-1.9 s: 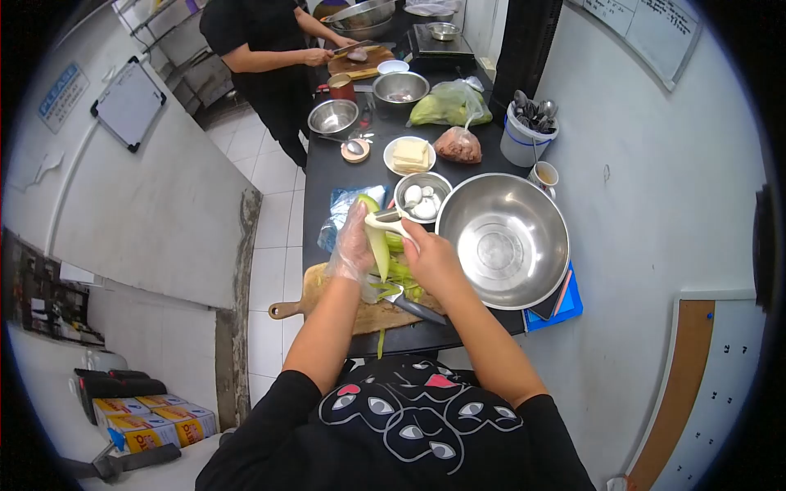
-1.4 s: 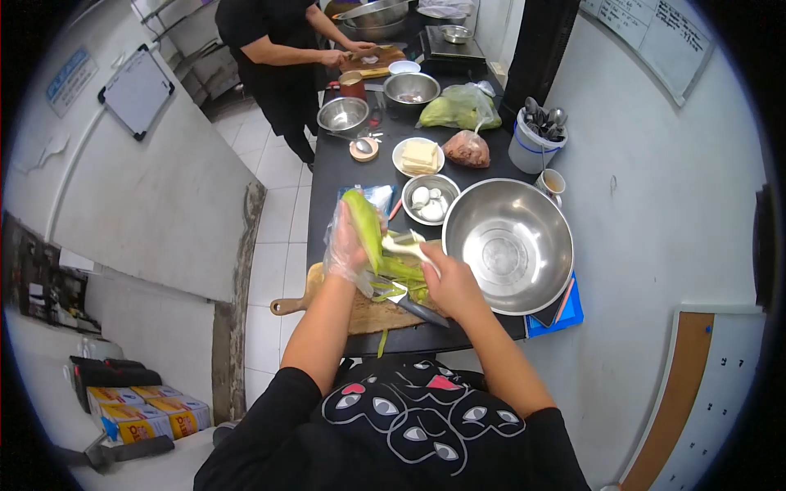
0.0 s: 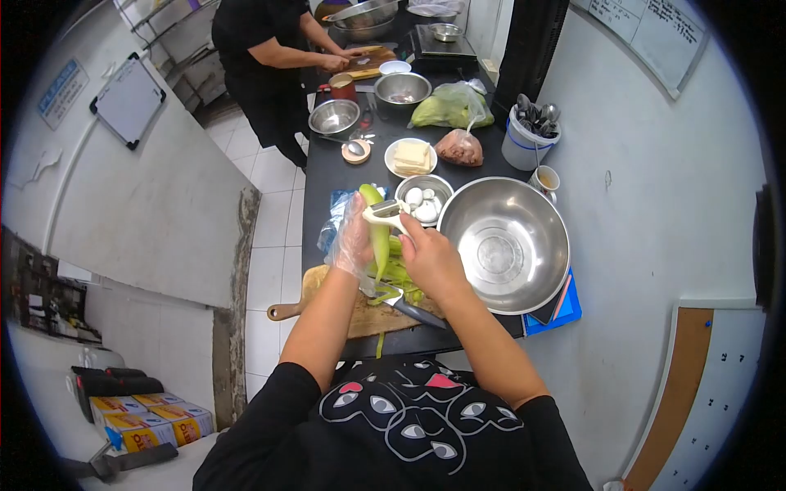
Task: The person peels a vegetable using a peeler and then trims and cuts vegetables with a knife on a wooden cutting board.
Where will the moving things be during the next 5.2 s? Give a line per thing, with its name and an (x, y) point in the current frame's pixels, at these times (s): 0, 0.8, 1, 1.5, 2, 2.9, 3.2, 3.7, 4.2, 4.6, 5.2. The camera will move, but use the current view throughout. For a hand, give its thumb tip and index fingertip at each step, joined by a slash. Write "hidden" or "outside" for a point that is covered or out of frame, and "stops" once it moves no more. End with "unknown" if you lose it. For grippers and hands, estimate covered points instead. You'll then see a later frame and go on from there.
pale green chayote piece: (377, 230) (355, 212) (350, 218) (366, 230) (347, 221) (366, 260) (380, 273) (342, 230) (349, 225) (344, 223) (371, 232)
white Y-shaped peeler: (388, 217) (383, 240) (391, 273) (386, 221) (401, 277) (421, 193) (387, 196) (380, 241) (362, 245) (363, 252) (393, 235)
left hand: (355, 192)/(381, 195) (328, 199)/(358, 197) (314, 199)/(342, 198) (340, 203)/(372, 199) (312, 206)/(340, 195) (335, 240)/(370, 239) (355, 259)/(394, 267) (330, 220)/(349, 219) (338, 217)/(362, 218) (329, 214)/(351, 215) (343, 229)/(375, 217)
right hand: (406, 241)/(405, 220) (401, 264)/(399, 241) (412, 293)/(408, 272) (405, 244)/(402, 221) (413, 292)/(418, 273) (409, 251)/(412, 223) (409, 246)/(391, 218) (395, 263)/(398, 237) (386, 266)/(380, 242) (384, 273)/(380, 251) (370, 268)/(386, 250)

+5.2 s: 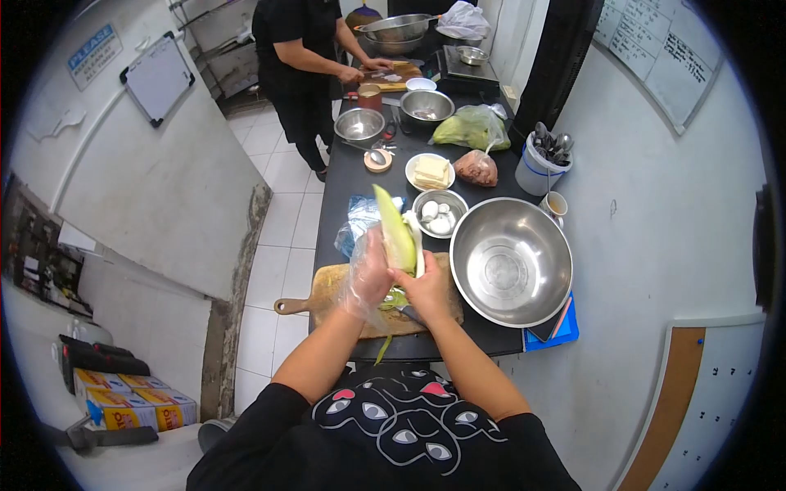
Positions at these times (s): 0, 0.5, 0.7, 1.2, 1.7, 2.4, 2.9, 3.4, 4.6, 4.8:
pale green chayote piece: (395, 234) (376, 240) (375, 254) (364, 229) (365, 216) (367, 221) (379, 218) (354, 213) (368, 223) (374, 225)
white Y-shaped peeler: (415, 239) (384, 251) (403, 243) (390, 249) (407, 264) (393, 269) (402, 237) (408, 267) (404, 274) (408, 242)
left hand: (371, 228)/(401, 221) (342, 226)/(390, 225) (348, 228)/(376, 229) (348, 213)/(364, 214) (344, 193)/(360, 196) (343, 199)/(363, 197) (365, 198)/(381, 198) (332, 189)/(350, 187) (348, 197)/(372, 198) (355, 199)/(379, 201)
right hand: (391, 268)/(406, 253) (395, 280)/(406, 254) (406, 266)/(416, 245) (405, 267)/(405, 250) (420, 279)/(420, 266) (407, 279)/(407, 267) (419, 252)/(419, 237) (421, 281)/(421, 269) (422, 285)/(420, 272) (428, 258)/(425, 243)

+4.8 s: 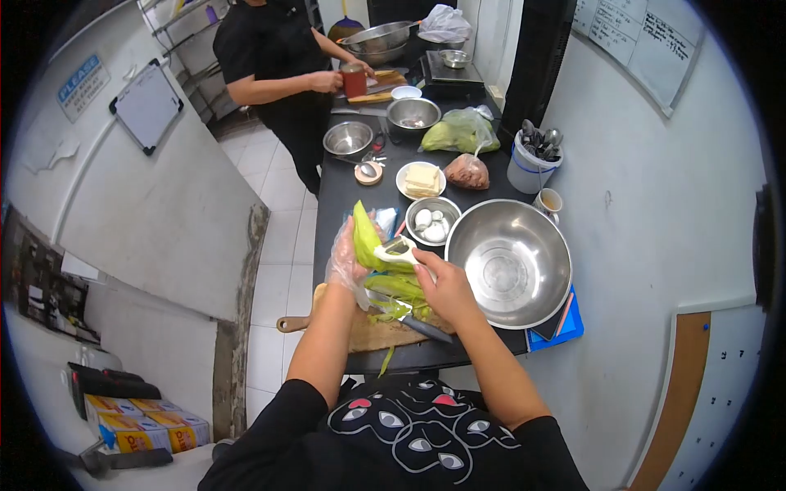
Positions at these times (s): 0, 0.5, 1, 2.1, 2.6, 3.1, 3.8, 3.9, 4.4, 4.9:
pale green chayote piece: (366, 238) (372, 250) (361, 237) (357, 236) (350, 236) (348, 228) (344, 222) (351, 225) (339, 225) (344, 222)
white Y-shaped peeler: (399, 254) (407, 272) (398, 243) (389, 261) (397, 290) (397, 305) (398, 267) (393, 252) (403, 267) (405, 281)
left hand: (346, 214)/(370, 214) (345, 233)/(364, 232) (339, 220)/(361, 216) (339, 216)/(357, 219) (323, 214)/(343, 217) (318, 206)/(339, 208) (314, 200)/(334, 199) (324, 203)/(345, 202) (312, 203)/(333, 201) (319, 208)/(339, 204)
right hand: (420, 268)/(416, 253) (424, 291)/(425, 275) (414, 265)/(413, 248) (409, 281)/(406, 264) (413, 308)/(412, 292) (415, 319)/(412, 305) (414, 285)/(411, 267) (414, 270)/(411, 252) (419, 285)/(417, 269) (421, 296)/(420, 281)

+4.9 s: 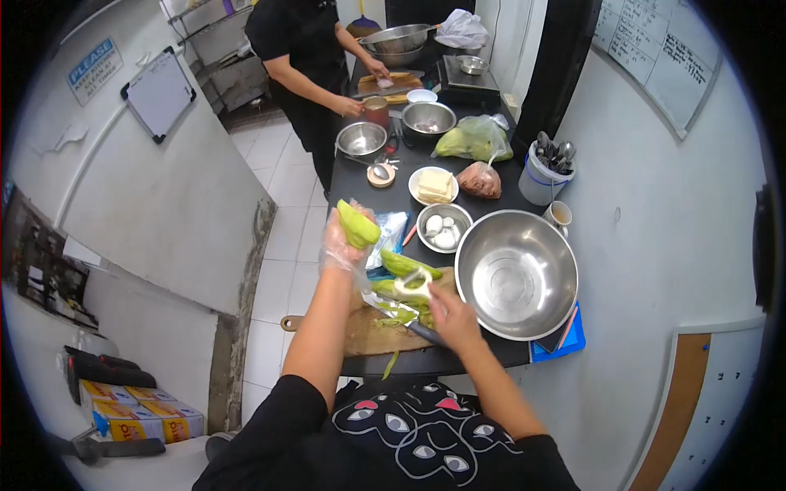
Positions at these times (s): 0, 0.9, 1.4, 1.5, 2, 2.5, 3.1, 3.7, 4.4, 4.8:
pale green chayote piece: (356, 225) (359, 235) (363, 249) (366, 249) (357, 245) (367, 245) (361, 245) (373, 252) (360, 260) (332, 265)
white Y-shaped peeler: (415, 287) (416, 301) (398, 270) (397, 268) (405, 249) (399, 257) (410, 250) (433, 282) (438, 286) (440, 295)
kitchen knife with dark gray handle: (411, 323) (411, 323) (411, 323) (411, 323) (411, 323) (411, 323) (411, 323) (411, 323) (411, 323) (394, 313)
left hand: (332, 209)/(352, 206) (334, 217)/(351, 213) (337, 237)/(364, 233) (343, 233)/(370, 234) (325, 239)/(356, 230) (351, 240)/(370, 238) (325, 238)/(358, 231) (333, 238)/(366, 224) (325, 244)/(357, 225) (309, 251)/(326, 249)
right hand: (431, 304)/(430, 288) (430, 316)/(431, 301) (419, 295)/(418, 271) (417, 290)/(416, 267) (422, 271)/(420, 252) (411, 275)/(410, 261) (423, 266)/(421, 254) (437, 310)/(439, 286) (439, 314)/(445, 289) (423, 341)/(417, 322)

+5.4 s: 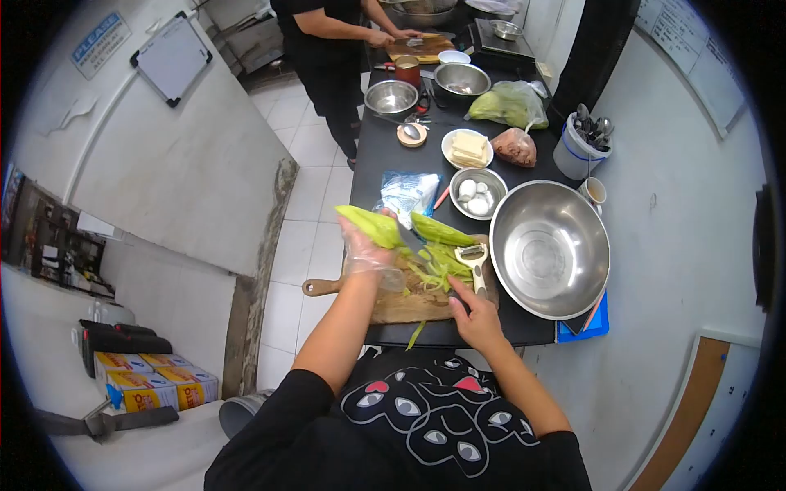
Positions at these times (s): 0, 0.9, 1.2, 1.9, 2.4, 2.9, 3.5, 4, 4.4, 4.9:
pale green chayote piece: (371, 227) (389, 232) (395, 242) (372, 244) (393, 279) (378, 255) (376, 255) (379, 243) (374, 241) (373, 247)
kitchen knife with dark gray handle: (431, 261) (423, 269) (412, 269) (403, 272) (420, 274) (406, 287) (412, 279) (406, 279) stops
left hand: (336, 215)/(371, 207) (348, 222)/(394, 220) (356, 232)/(391, 230) (337, 239)/(371, 231) (363, 265)/(388, 261) (344, 245)/(375, 242) (350, 241)/(376, 240) (354, 236)/(379, 234) (353, 237)/(372, 230) (355, 243)/(375, 242)
right hand: (451, 302)/(452, 278) (435, 305)/(439, 277) (429, 301)/(432, 274) (421, 309)/(424, 281) (432, 296)/(436, 279) (428, 318)/(426, 297) (434, 310)/(433, 287) (428, 313)/(428, 286) (421, 314)/(424, 284) (420, 314)/(422, 285)

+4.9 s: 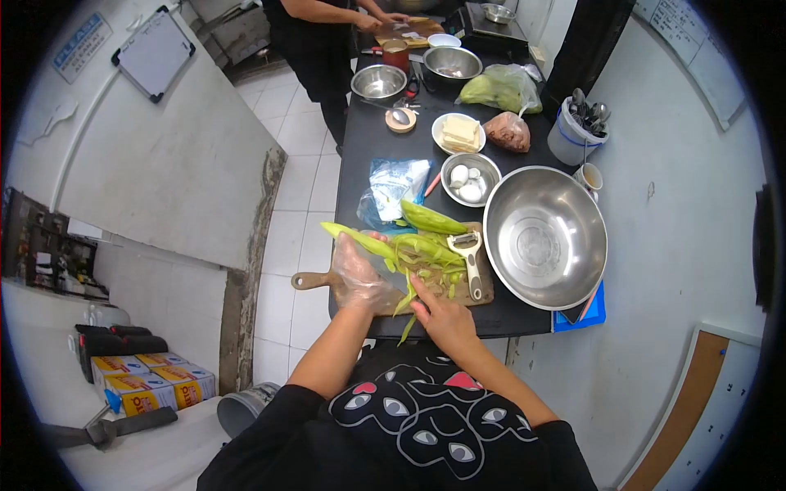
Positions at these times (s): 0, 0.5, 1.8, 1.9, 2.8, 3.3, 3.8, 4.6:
pale green chayote piece: (361, 239) (375, 260) (369, 235) (368, 233) (370, 242) (377, 257) (390, 271) (362, 263)
kitchen knife with dark gray handle: (393, 273) (407, 267) (393, 272) (391, 268) (395, 269) (398, 277) (412, 268) (409, 296)
left hand: (342, 236)/(364, 234) (350, 240)/(372, 239) (340, 221)/(369, 223) (340, 222)/(367, 221) (348, 230)/(371, 234) (351, 244)/(369, 254) (376, 245)/(366, 256) (336, 250)/(349, 247)
right hand: (412, 308)/(414, 277) (426, 298)/(427, 277) (418, 305)/(414, 277) (419, 305)/(417, 276) (413, 299)/(414, 273) (413, 303)/(415, 282) (423, 292)/(430, 272) (429, 316)/(426, 301)

